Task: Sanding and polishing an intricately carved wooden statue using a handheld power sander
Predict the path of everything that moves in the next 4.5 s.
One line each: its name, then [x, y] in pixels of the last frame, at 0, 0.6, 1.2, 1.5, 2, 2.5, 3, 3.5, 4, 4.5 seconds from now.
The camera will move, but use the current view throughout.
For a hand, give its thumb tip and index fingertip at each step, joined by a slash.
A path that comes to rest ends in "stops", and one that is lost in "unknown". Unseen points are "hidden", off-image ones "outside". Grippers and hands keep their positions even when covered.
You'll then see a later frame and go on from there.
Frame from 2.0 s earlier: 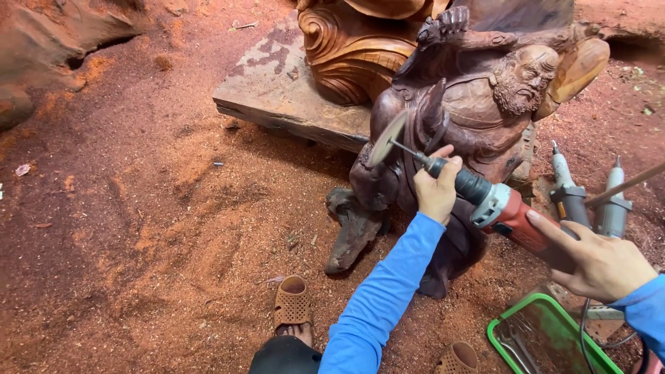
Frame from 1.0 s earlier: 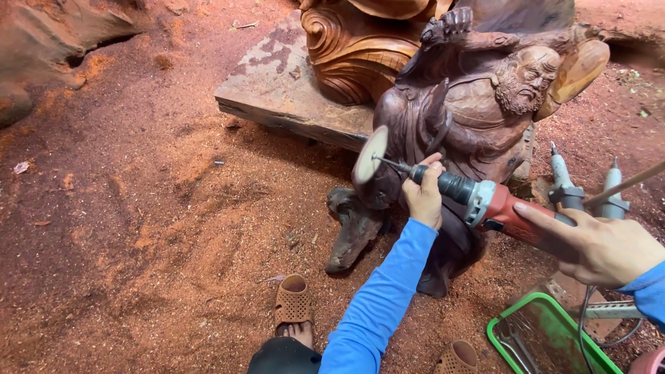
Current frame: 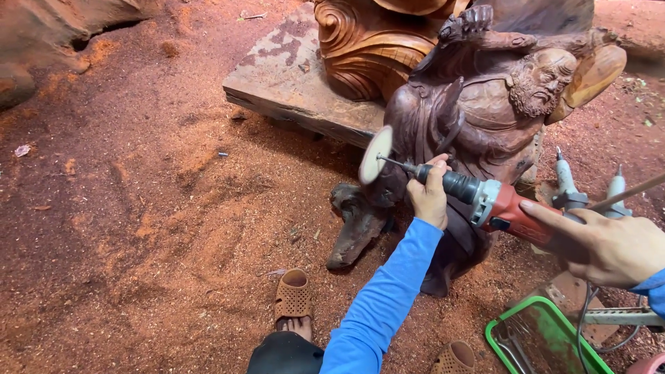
red and black power sander with disc: [505, 209] [520, 218] [526, 204] [526, 203] [521, 210] [516, 237] [505, 233] [568, 175] [562, 194] [554, 214]
left hand: [440, 166]/[446, 158] [456, 173]/[460, 166] [468, 148]/[468, 137] [472, 146]/[470, 137] [465, 158]/[465, 149] [456, 190]/[459, 182] [437, 178]/[440, 174] [498, 122]/[509, 127] [489, 149]/[498, 150] [483, 173]/[489, 172]
right hand: [576, 264]/[533, 204] [587, 273]/[546, 215] [577, 268]/[550, 201] [574, 268]/[553, 203] [575, 275]/[548, 211] [573, 297]/[545, 233] [604, 302]/[596, 237] outside outside outside/[630, 187]

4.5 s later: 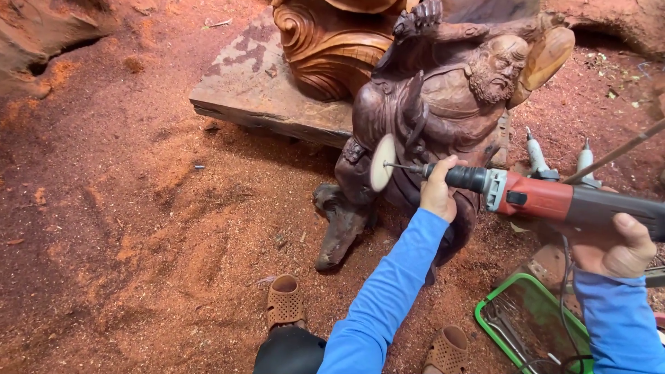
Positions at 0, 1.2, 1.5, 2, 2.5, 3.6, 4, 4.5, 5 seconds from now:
red and black power sander with disc: [515, 193] [507, 189] [515, 192] [510, 197] [514, 199] [513, 203] [516, 204] [517, 206] [516, 209]
left hand: [449, 160]/[455, 158] [443, 153]/[448, 150] [451, 156]/[456, 155] [446, 164]/[449, 156] [450, 166]/[449, 158] [449, 171]/[449, 161] [453, 170]/[452, 162] [454, 173]/[455, 165] [453, 178]/[456, 169]
right hand: [615, 221]/[580, 161] [609, 219]/[588, 189] [617, 221]/[596, 195] [613, 227]/[594, 195] [618, 227]/[596, 197] [617, 231]/[598, 200] [623, 231]/[599, 200] [624, 233]/[606, 206] [625, 237]/[602, 206]

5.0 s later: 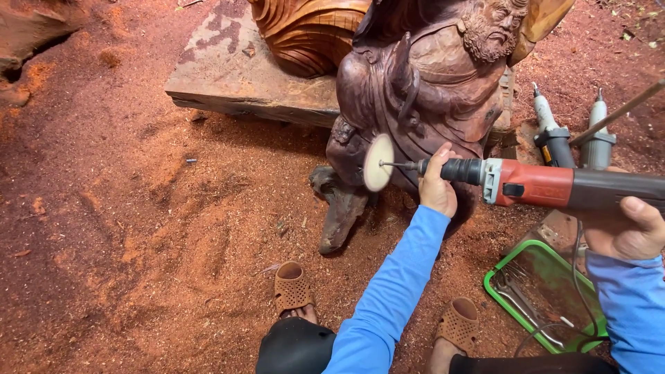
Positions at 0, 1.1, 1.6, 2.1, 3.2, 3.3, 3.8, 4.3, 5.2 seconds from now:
red and black power sander with disc: [512, 183] [438, 213] [473, 241] [482, 241] [507, 175] [506, 176] [506, 185] [503, 188] [508, 196]
left hand: [443, 155]/[447, 144] [370, 188]/[373, 190] [408, 203]/[408, 209] [416, 204]/[414, 209] [437, 143]/[448, 140] [437, 148]/[446, 143] [436, 161]/[453, 159] [434, 162]/[448, 151] [440, 171]/[454, 162]
right hand: [631, 204]/[606, 171] [533, 366]/[506, 329] unknown

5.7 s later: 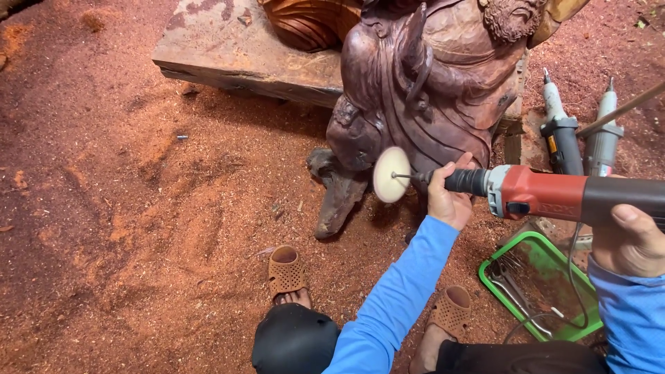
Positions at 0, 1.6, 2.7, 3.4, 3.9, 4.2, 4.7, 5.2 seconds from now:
red and black power sander with disc: [519, 192] [536, 199] [546, 204] [514, 179] [507, 169] [406, 223] [450, 219] [417, 197]
left hand: [448, 167]/[463, 164] [465, 168]/[478, 155] [474, 173]/[485, 165] [445, 151]/[462, 151] [431, 140]/[440, 134] [339, 176]/[343, 163] [494, 119]/[482, 123] [461, 150]/[431, 130]

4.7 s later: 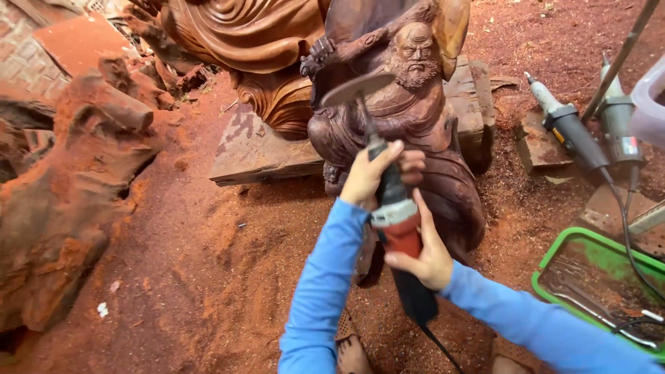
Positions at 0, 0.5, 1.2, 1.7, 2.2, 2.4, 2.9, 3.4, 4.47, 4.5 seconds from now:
red and black power sander with disc: [399, 229] [390, 220] [366, 213] [366, 220] [413, 218] [415, 219] [390, 254] [440, 252] [343, 311] [338, 306]
left hand: [396, 145]/[396, 149] [409, 172]/[390, 163] [391, 173]/[382, 161] [390, 173]/[383, 144] [426, 171]/[411, 159] [428, 171]/[412, 156] [380, 184]/[379, 195] [336, 193]/[346, 204] [312, 254]/[323, 256] [307, 253]/[319, 257]
right hand: [378, 262]/[412, 190] [368, 244]/[407, 193] [341, 234]/[386, 190] [344, 245]/[385, 190] [394, 244]/[426, 190] [395, 245]/[426, 188] [384, 282]/[391, 213] [424, 286]/[437, 214] [337, 328]/[330, 273] [333, 329]/[323, 277]

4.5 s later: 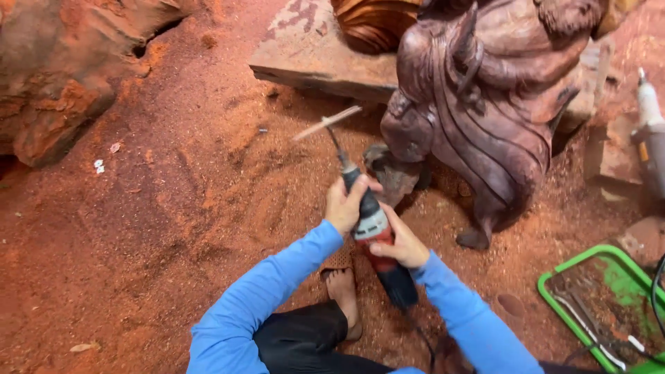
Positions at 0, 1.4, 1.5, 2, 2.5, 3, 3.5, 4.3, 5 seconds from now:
red and black power sander with disc: [375, 239] [433, 180] [434, 183] [431, 184] [429, 179] [431, 184] [427, 188] [465, 200] [497, 216]
left hand: [362, 174]/[371, 183] [386, 154]/[397, 143] [389, 156]/[399, 146] [390, 155]/[401, 147] [385, 147]/[401, 138] [388, 141]/[394, 127] [387, 152]/[395, 140] [415, 166]/[432, 171] [449, 178]/[463, 183]
right hand: [363, 258]/[365, 205] [499, 234]/[462, 186] [494, 233]/[460, 187] [488, 233]/[455, 186] [485, 231]/[451, 183] [479, 247]/[459, 195] [477, 246]/[450, 198] [536, 262]/[498, 212] [573, 287]/[536, 230]

